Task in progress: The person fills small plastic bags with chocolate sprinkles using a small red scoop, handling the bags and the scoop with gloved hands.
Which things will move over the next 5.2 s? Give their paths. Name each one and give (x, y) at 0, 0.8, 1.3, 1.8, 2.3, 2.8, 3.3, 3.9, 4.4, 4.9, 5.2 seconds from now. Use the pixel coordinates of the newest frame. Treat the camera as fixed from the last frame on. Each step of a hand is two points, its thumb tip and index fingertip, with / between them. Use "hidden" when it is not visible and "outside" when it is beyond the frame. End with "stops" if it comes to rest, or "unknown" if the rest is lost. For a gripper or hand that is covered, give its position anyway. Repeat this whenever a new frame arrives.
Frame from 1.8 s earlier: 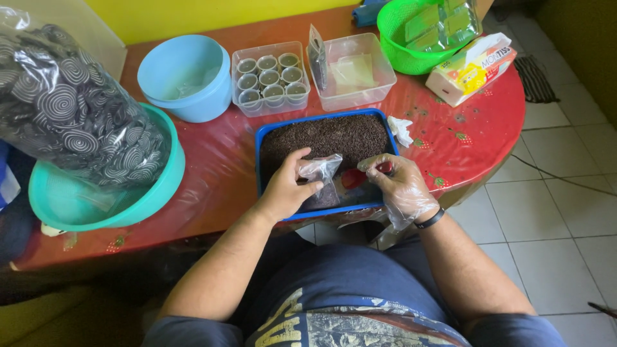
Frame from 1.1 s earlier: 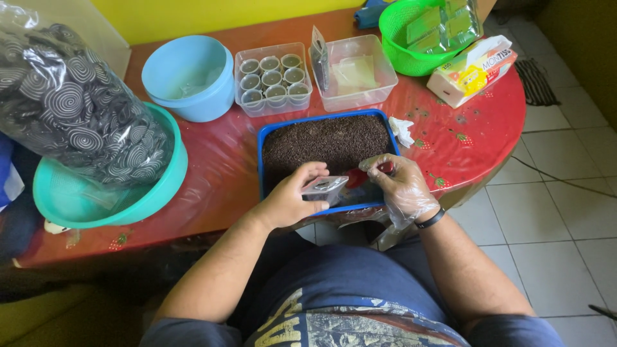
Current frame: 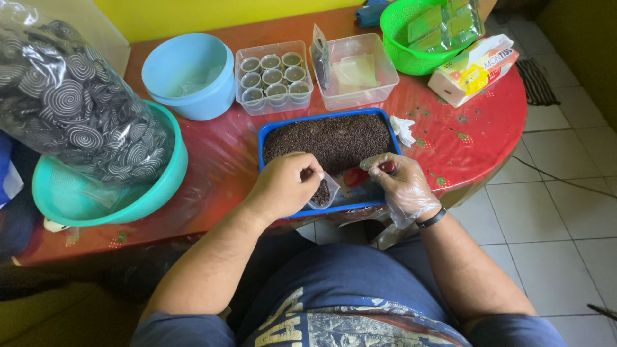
small clear plastic bag of sprinkles: (323, 192) (324, 193) (327, 192) (320, 197) (323, 195) (312, 151) (311, 120) (315, 128) (334, 146) (330, 138) (334, 144)
small red scoop: (363, 174) (364, 174) (364, 175) (365, 175) (363, 171) (360, 166) (361, 158) (354, 158) (326, 128) stops
left hand: (315, 174)/(320, 179) (314, 190)/(321, 172) (325, 209)/(318, 206) (297, 212)/(314, 174) (307, 205)/(332, 179) (309, 174)/(310, 127) (326, 147)/(316, 115) (330, 144)/(326, 119) (332, 163)/(331, 131) (334, 166)/(335, 129) (334, 167)/(337, 131)
right hand: (365, 170)/(365, 168) (365, 170)/(366, 168) (366, 169)/(366, 168) (365, 170)/(365, 168) (365, 169)/(364, 166) (366, 166)/(365, 164) (366, 165)/(365, 162) (375, 171)/(366, 173) (366, 163)/(360, 143) (344, 142)/(330, 137) (358, 120)/(358, 107)

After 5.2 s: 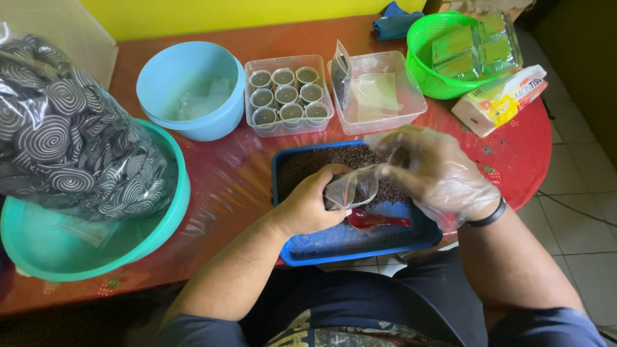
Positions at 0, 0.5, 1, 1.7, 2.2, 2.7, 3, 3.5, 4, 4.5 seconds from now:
small clear plastic bag of sprinkles: (351, 189) (354, 192) (353, 203) (348, 184) (350, 189) (351, 190) (347, 181) (328, 162) stops
small red scoop: (376, 221) (376, 221) (376, 221) (376, 221) (376, 221) (376, 221) (376, 221) (378, 215) (373, 208) (360, 205)
left hand: (348, 209)/(352, 171) (349, 207)/(354, 172) (357, 222)/(361, 182) (350, 206)/(349, 174) (356, 202)/(350, 174) (355, 203)/(351, 174) (357, 197)/(349, 167) (349, 187)/(337, 156) (344, 178)/(336, 154) (348, 183)/(339, 159)
right hand: (382, 170)/(381, 152) (371, 165)/(360, 160) (372, 173)/(360, 168) (357, 227)/(351, 199) (366, 211)/(365, 211) (367, 209)/(361, 219) (373, 208)/(378, 199) (386, 230)/(385, 214) (386, 215)/(387, 203) (374, 199)/(371, 191)

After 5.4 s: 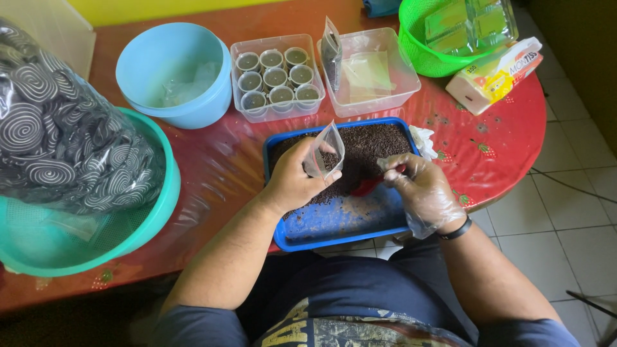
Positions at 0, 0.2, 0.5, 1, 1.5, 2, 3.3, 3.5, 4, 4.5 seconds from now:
small clear plastic bag of sprinkles: (324, 154) (325, 155) (326, 155) (331, 158) (334, 169) (332, 160) (341, 168) (342, 171) (338, 167) (323, 164)
small red scoop: (375, 181) (367, 185) (369, 184) (400, 163) (381, 153) (409, 150) (409, 150) (395, 155) (397, 160) (373, 202)
left hand: (339, 172)/(331, 151) (340, 174)/(332, 151) (340, 173)/(332, 151) (337, 177)/(336, 152) (345, 186)/(337, 169) (339, 183)/(337, 159) (343, 189)/(341, 165) (346, 189)/(342, 166) (347, 183)/(342, 161) (335, 178)/(329, 160)
right hand: (385, 173)/(385, 165) (371, 180)/(371, 171) (373, 179)/(372, 174) (419, 152)/(419, 148) (398, 149)/(397, 147) (429, 143)/(440, 138) (432, 141)/(431, 137) (416, 147)/(419, 144) (418, 152)/(422, 153) (369, 194)/(370, 191)

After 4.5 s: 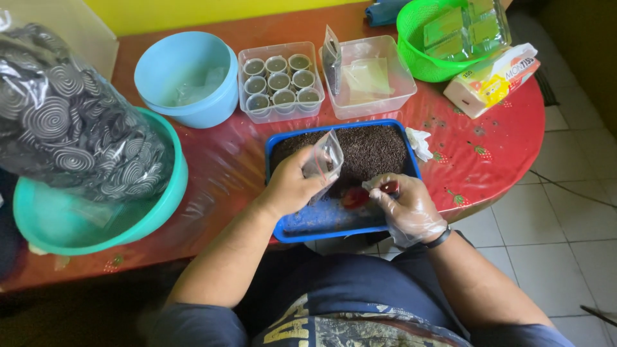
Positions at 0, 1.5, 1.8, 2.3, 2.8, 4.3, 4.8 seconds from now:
small clear plastic bag of sprinkles: (323, 162) (319, 181) (319, 183) (322, 183) (321, 182) (325, 183) (331, 184)
small red scoop: (367, 195) (359, 195) (357, 195) (361, 191) (364, 191) (369, 174) (370, 171)
left hand: (334, 175)/(329, 158) (330, 188)/(318, 180) (336, 196)/(318, 177) (337, 192)/(319, 174) (338, 190)/(317, 172) (341, 194)/(317, 167) (341, 199)/(321, 168)
right hand: (367, 192)/(369, 189) (358, 184)/(359, 184) (359, 184)/(360, 182) (364, 181)/(366, 178) (363, 185)/(363, 182) (368, 167)/(370, 163) (369, 165)/(371, 161)

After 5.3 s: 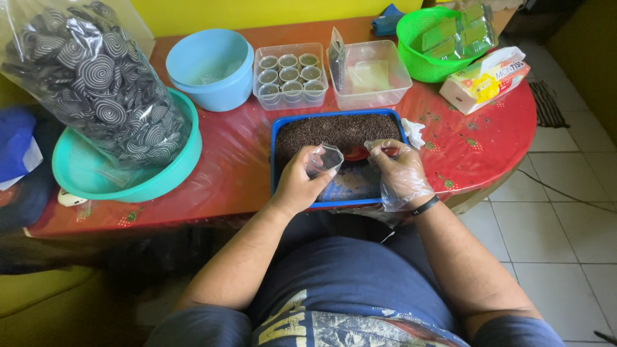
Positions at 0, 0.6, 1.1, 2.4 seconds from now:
small red scoop: (366, 153) (367, 150) (374, 141) (368, 160)
right hand: (367, 148)/(370, 147) (371, 147)/(373, 145) (383, 138)/(383, 136) (367, 150)/(368, 150)

